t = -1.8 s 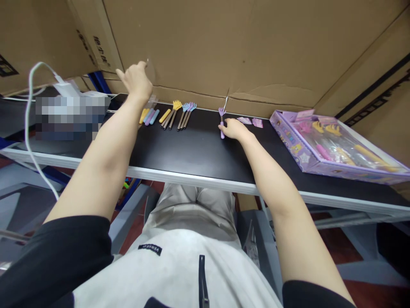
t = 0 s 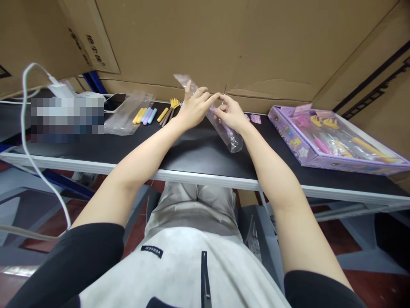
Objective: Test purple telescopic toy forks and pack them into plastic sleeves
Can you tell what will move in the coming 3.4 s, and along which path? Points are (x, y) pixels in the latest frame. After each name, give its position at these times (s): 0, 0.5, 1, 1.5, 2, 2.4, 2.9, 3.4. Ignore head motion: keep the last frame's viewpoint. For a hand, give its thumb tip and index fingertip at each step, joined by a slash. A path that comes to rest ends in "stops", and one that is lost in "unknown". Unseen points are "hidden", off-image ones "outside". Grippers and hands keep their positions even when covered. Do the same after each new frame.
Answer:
clear plastic sleeve: (210, 114) (204, 110) (207, 114) (205, 112) (204, 110) (199, 109) (199, 111) (195, 111)
left hand: (210, 107)/(223, 95) (194, 106)/(199, 97) (206, 120)/(214, 106) (203, 114)/(206, 110) (194, 112)/(203, 108) (177, 105)/(185, 100) (196, 117)/(203, 98) (195, 112)/(200, 112)
right hand: (209, 110)/(214, 97) (216, 118)/(217, 109) (213, 115)/(213, 109) (210, 113)/(214, 108) (212, 115)/(219, 113) (218, 116)/(219, 113) (211, 116)/(216, 113) (212, 110)/(216, 110)

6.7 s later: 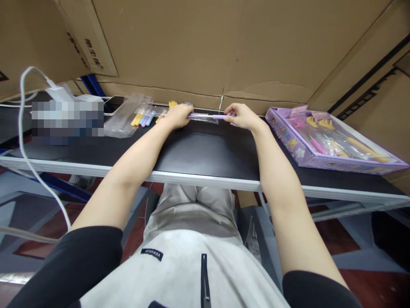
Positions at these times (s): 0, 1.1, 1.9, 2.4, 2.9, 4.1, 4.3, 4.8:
purple telescopic toy fork with handle: (209, 116) (200, 119) (197, 123) (202, 127) (201, 126) (197, 126) stops
clear plastic sleeve: (184, 115) (192, 117) (198, 123) (202, 128) (202, 126) (197, 128) stops
left hand: (187, 117)/(191, 116) (191, 119)/(198, 118) (201, 122)/(208, 119) (203, 130)/(207, 126) (202, 133)/(206, 128) (197, 127)/(202, 122) (199, 127)/(197, 122) (194, 129)/(195, 126)
right hand: (215, 121)/(222, 116) (204, 122)/(213, 122) (198, 137)/(209, 137) (201, 143)/(209, 137) (199, 139)/(206, 137) (211, 133)/(217, 134) (212, 132)/(219, 133) (248, 114)/(246, 114)

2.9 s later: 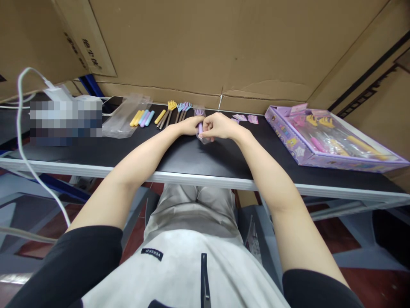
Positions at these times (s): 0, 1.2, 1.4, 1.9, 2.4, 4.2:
purple telescopic toy fork with handle: (200, 125) (196, 125) (196, 125) (193, 126) stops
left hand: (201, 132)/(206, 127) (196, 126)/(201, 121) (199, 126)/(196, 121) (193, 129)/(194, 125) (190, 130)/(191, 126) (190, 130)/(191, 126)
right hand: (198, 139)/(205, 136) (210, 132)/(217, 133) (211, 132)/(219, 133) (248, 112)/(245, 113) (256, 119)/(252, 119) unknown

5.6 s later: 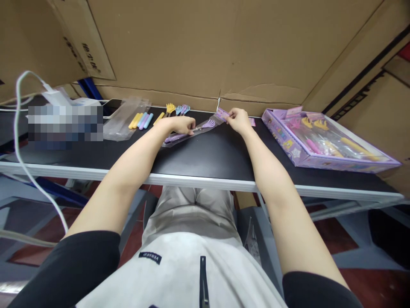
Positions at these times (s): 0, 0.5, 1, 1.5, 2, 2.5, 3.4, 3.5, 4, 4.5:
purple telescopic toy fork with handle: (192, 131) (192, 133) (191, 132) (184, 133) (180, 136) (179, 136) (180, 135) (180, 135) (182, 135) (186, 133)
clear plastic sleeve: (193, 131) (193, 133) (194, 131) (186, 133) (180, 136) (180, 136) (180, 135) (181, 135) (182, 135) (187, 133)
left hand: (191, 135)/(193, 130) (193, 136)/(195, 132) (189, 136)/(192, 132) (221, 120)/(219, 115) (215, 117)/(218, 118) (215, 118)/(216, 119) (216, 116)/(218, 117) (217, 117)/(218, 118) (222, 118)/(220, 117) (224, 131)/(223, 122)
right hand: (225, 118)/(226, 119) (225, 123)/(225, 123) (228, 118)/(233, 115) (226, 117)/(231, 111) (225, 119)/(225, 112) (225, 117)/(226, 113) (223, 115)/(224, 117) (223, 116)/(225, 117) (223, 116)/(228, 115) (224, 115)/(230, 115)

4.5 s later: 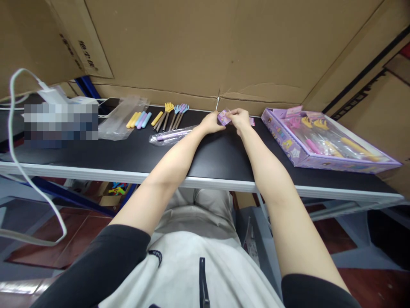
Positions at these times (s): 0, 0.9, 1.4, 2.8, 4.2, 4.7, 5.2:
purple telescopic toy fork with handle: (184, 133) (185, 133) (186, 133) (186, 132) (188, 111) (189, 111) (197, 111)
clear plastic sleeve: (185, 133) (186, 132) (187, 133) (188, 131) (183, 106) (185, 108) (194, 109)
small purple label card: (224, 117) (223, 119) (224, 120) (223, 117) (159, 86) (159, 93) (175, 95)
left hand: (222, 130)/(222, 121) (224, 128)/(222, 120) (223, 133)/(221, 118) (223, 127)/(219, 116) (183, 104)/(178, 99) (186, 102)/(179, 100) (197, 109)/(195, 104)
right hand: (223, 114)/(229, 114) (222, 115)/(224, 114) (225, 116)/(227, 115) (225, 116)/(226, 115) (207, 120)/(211, 120) (208, 125)/(212, 125) (205, 123)/(205, 112)

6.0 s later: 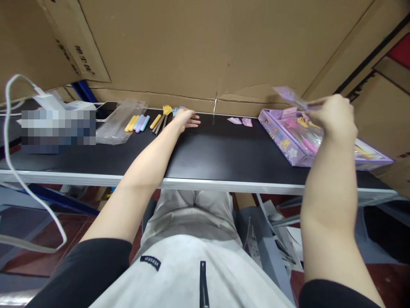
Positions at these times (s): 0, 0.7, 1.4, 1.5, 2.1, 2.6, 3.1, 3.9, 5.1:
purple telescopic toy fork with handle: (302, 104) (310, 132) (317, 135) stops
clear plastic sleeve: (299, 102) (308, 130) (315, 132) stops
small purple label card: (285, 92) (300, 112) stops
purple toy fork with bare metal shaft: (182, 109) (182, 109) (182, 109) (180, 116) (178, 114) (213, 113) (215, 118) stops
purple fork handle grip: (141, 123) (141, 123) (141, 123) (141, 123) (141, 123) (141, 123) hidden hidden (142, 112)
left hand: (196, 113)/(195, 112) (198, 120)/(199, 118) (179, 121)/(176, 114) (179, 120)/(173, 114) (177, 121)/(176, 116) (205, 121)/(206, 120) (157, 107)/(154, 103) (164, 116)/(142, 117) (150, 104)/(143, 107)
right hand: (301, 113)/(307, 104) (307, 127)/(320, 123) (222, 130)/(220, 127) (223, 129)/(220, 128) (222, 129)/(219, 127) (211, 125)/(206, 109) (218, 119)/(214, 115) stops

